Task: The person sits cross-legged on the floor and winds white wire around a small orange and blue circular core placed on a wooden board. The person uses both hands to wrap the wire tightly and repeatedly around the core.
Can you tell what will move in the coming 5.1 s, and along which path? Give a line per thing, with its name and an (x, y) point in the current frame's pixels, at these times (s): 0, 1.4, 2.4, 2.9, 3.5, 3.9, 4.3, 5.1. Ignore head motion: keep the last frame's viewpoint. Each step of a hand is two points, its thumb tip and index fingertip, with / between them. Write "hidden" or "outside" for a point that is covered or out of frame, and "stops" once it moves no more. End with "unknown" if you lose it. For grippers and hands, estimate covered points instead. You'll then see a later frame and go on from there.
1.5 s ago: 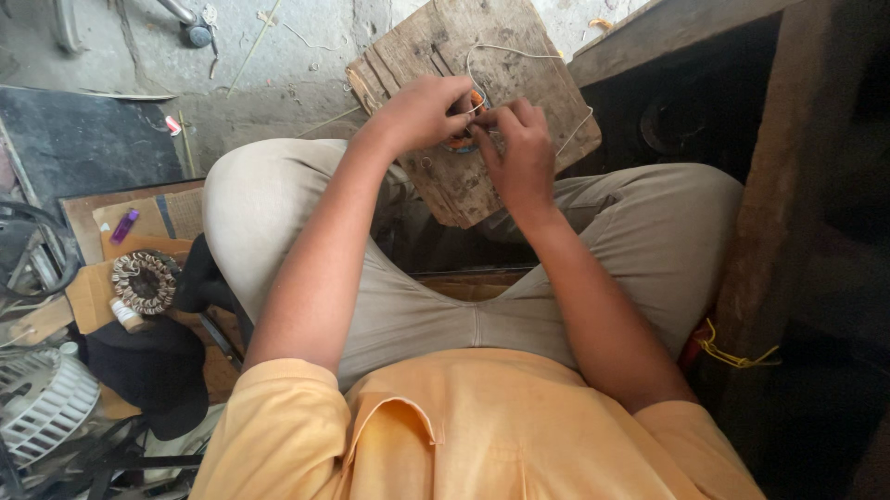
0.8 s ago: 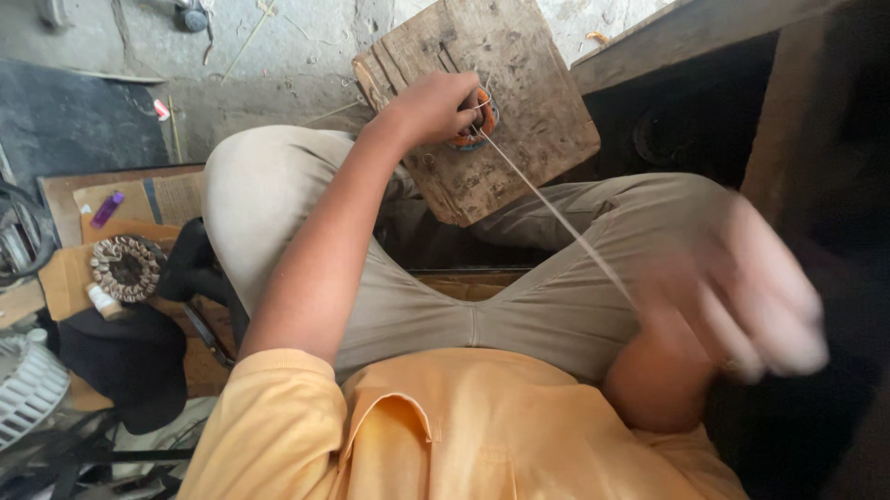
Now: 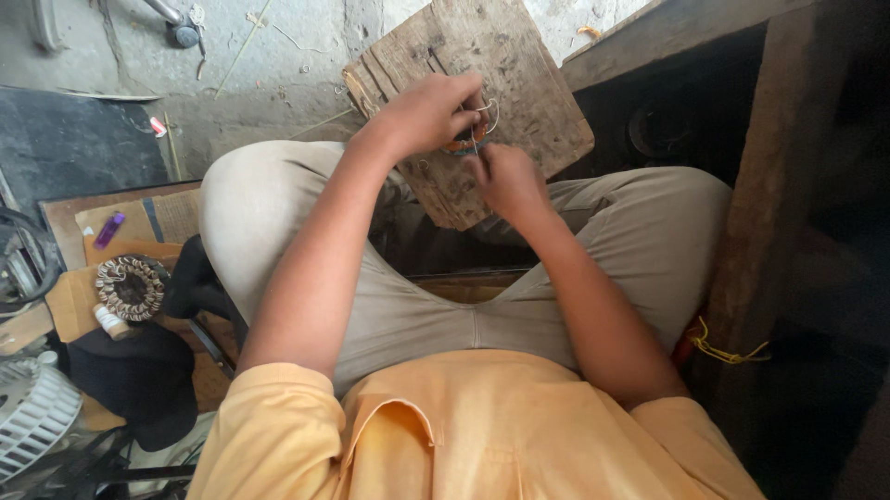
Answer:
length of white wire: (480, 136) (490, 132) (493, 130) (493, 131) (495, 130) (494, 126) (496, 126) (501, 130)
left hand: (479, 116)/(471, 107) (481, 141)/(475, 114) (481, 139)/(476, 117) (481, 138)/(477, 120) (483, 124)/(476, 115) (485, 122)/(476, 113) (482, 134)/(476, 115) (480, 132)/(478, 114)
right hand: (466, 158)/(481, 165) (490, 133)/(508, 147) (486, 140)/(497, 131) (488, 135)/(500, 129) (493, 136)/(499, 127) (490, 129)/(500, 125) (495, 128)/(510, 127) (504, 133)/(512, 152)

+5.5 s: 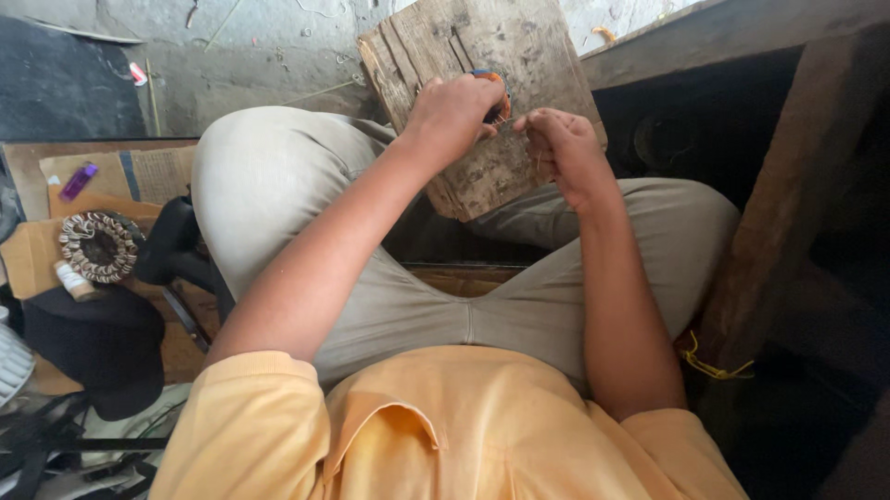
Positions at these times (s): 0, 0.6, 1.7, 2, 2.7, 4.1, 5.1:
orange and blue circular wound core: (483, 100) (483, 105) (474, 116) (477, 116) (477, 121) (476, 116) (476, 113)
length of white wire: (528, 136) (523, 137) (583, 171) (631, 212) (569, 95) (530, 96) (535, 65)
left hand: (493, 130)/(492, 107) (487, 130)/(493, 115) (492, 120)/(478, 119) (490, 114)/(473, 119) (494, 112)/(481, 106) (496, 78)/(486, 87) (506, 28)/(491, 46)
right hand: (535, 115)/(522, 131) (518, 94)/(512, 110) (683, 232)/(649, 264) (805, 336)/(724, 352) (647, 53)/(622, 72) (533, 122)/(540, 116) (495, 111)/(502, 86)

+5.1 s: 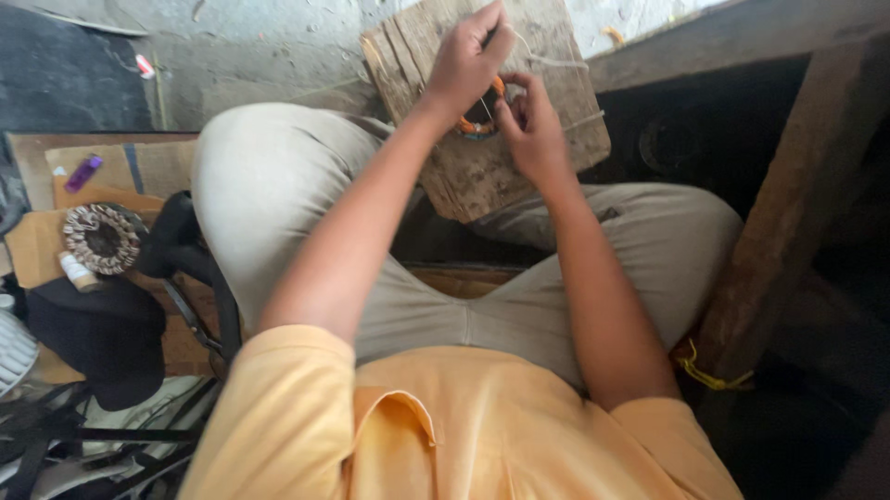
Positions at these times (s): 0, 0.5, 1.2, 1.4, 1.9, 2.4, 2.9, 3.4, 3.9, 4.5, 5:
orange and blue circular wound core: (478, 107) (476, 103) (480, 101) (484, 101) (481, 96) (480, 95) (478, 98) (463, 86) (463, 84) (468, 93) (468, 95)
length of white wire: (540, 58) (533, 42) (542, 28) (534, 25) (533, 22) (535, 22) stops
left hand: (511, 20)/(494, 38) outside/(470, 26) outside (474, 110)/(463, 93) (502, 118)/(493, 100) (494, 110)/(487, 102) (493, 111)/(478, 110) (460, 85)/(447, 90) (459, 82)/(445, 86) (467, 96)/(453, 91) (470, 96)/(454, 92)
right hand: (498, 105)/(505, 80) (496, 103)/(500, 75) (491, 109)/(498, 107) (495, 109)/(498, 110) (501, 100)/(497, 101) (496, 101)/(496, 101) (547, 92)/(536, 81) (506, 107)/(513, 98) (495, 111)/(498, 105) (501, 121)/(499, 117) (498, 119)/(503, 118)

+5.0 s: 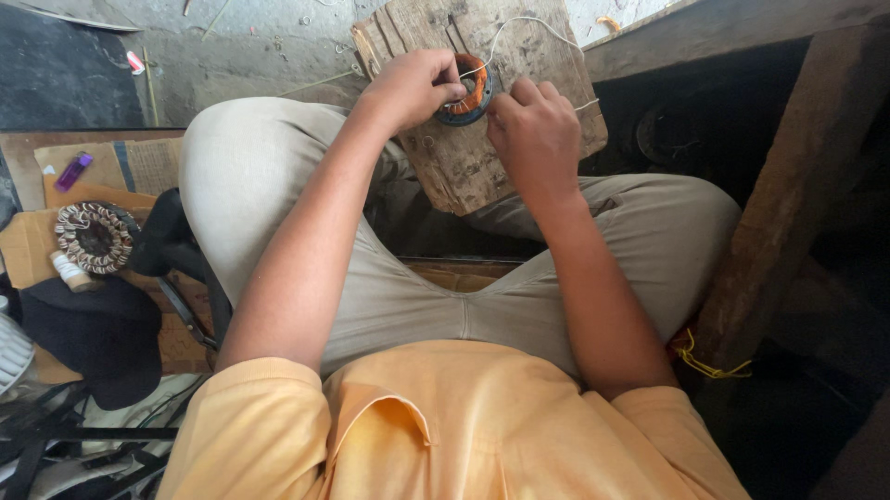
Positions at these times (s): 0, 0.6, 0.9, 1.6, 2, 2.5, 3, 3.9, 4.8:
length of white wire: (531, 19) (536, 18) (531, 17) (532, 18) (531, 21) (547, 242) (499, 153) (505, 127) (507, 118)
left hand: (463, 90)/(447, 86) (465, 100)/(451, 95) (470, 105)/(456, 99) (469, 104)/(459, 98) (470, 108)/(454, 102) (476, 107)/(461, 95) (483, 100)/(469, 87) (490, 90)/(483, 89) (500, 129)/(488, 95)
right hand: (491, 114)/(496, 113) (496, 118)/(504, 94) (490, 121)/(505, 89) (474, 115)/(482, 105) (488, 84)/(485, 86) (641, 352)/(620, 341) (504, 139)/(519, 126) (552, 82)/(540, 116) (509, 115)/(530, 133)

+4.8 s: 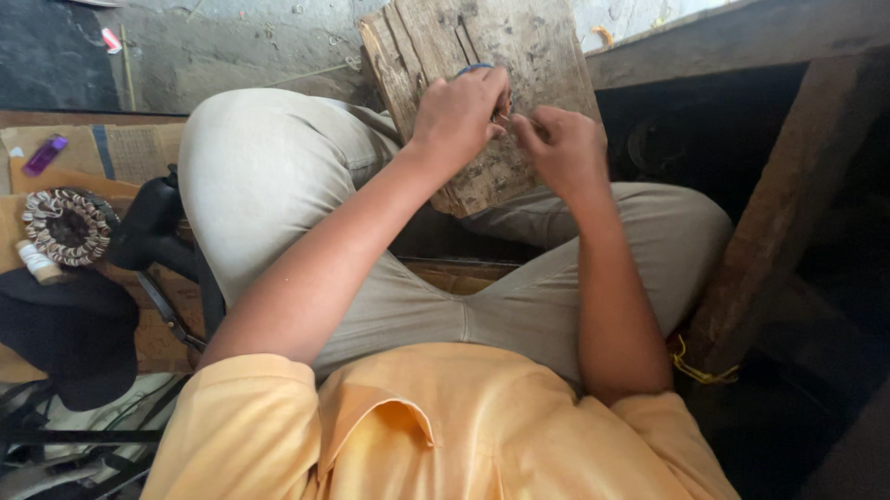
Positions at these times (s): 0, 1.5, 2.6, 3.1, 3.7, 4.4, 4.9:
orange and blue circular wound core: (481, 97) (486, 98) (490, 84) (485, 84) (494, 76) (483, 85) (478, 87)
length of white wire: (515, 122) (523, 93) (511, 97) (502, 114) (511, 127) (513, 112) (546, 108)
left hand: (507, 133)/(498, 98) (494, 107)/(502, 95) (506, 113)/(503, 43) (500, 120)/(493, 60) (504, 97)/(499, 44) (487, 67)/(496, 53) (493, 59)/(492, 57)
right hand: (517, 120)/(536, 139) (531, 89)/(528, 107) (521, 41)/(514, 69) (506, 3)/(492, 32) outside/(518, 18) (544, 23)/(536, 58) (582, 149)/(567, 181)

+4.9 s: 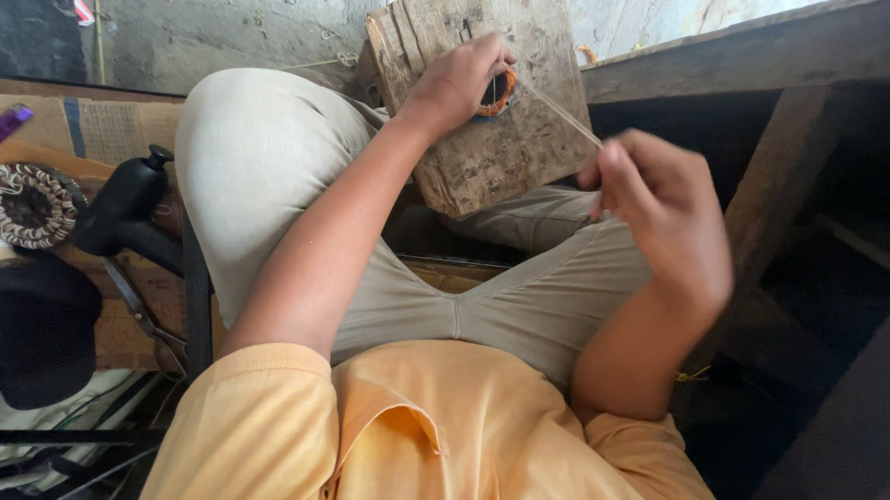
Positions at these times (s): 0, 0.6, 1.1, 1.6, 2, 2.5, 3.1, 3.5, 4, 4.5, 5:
length of white wire: (559, 110) (547, 122) (551, 62) (538, 53) (545, 53) (547, 57) (563, 55) (565, 57) stops
left hand: (504, 61)/(502, 58) (500, 47)/(495, 48) (501, 37)/(499, 42) (481, 27)/(481, 41) (475, 23)/(478, 39) (480, 27)/(483, 40) (504, 43)/(499, 51) (495, 53)/(487, 45) (478, 59)/(472, 49) (465, 67)/(473, 47) (474, 70)/(474, 55)
right hand: (603, 146)/(584, 178) (672, 110)/(637, 140) (594, 110)/(604, 93) (504, 140)/(509, 136) (509, 121)/(519, 114) (501, 118)/(507, 112) (498, 123)/(512, 104) (502, 130)/(510, 94) (499, 133)/(508, 97) (517, 80)/(520, 77) (510, 74)/(506, 74)

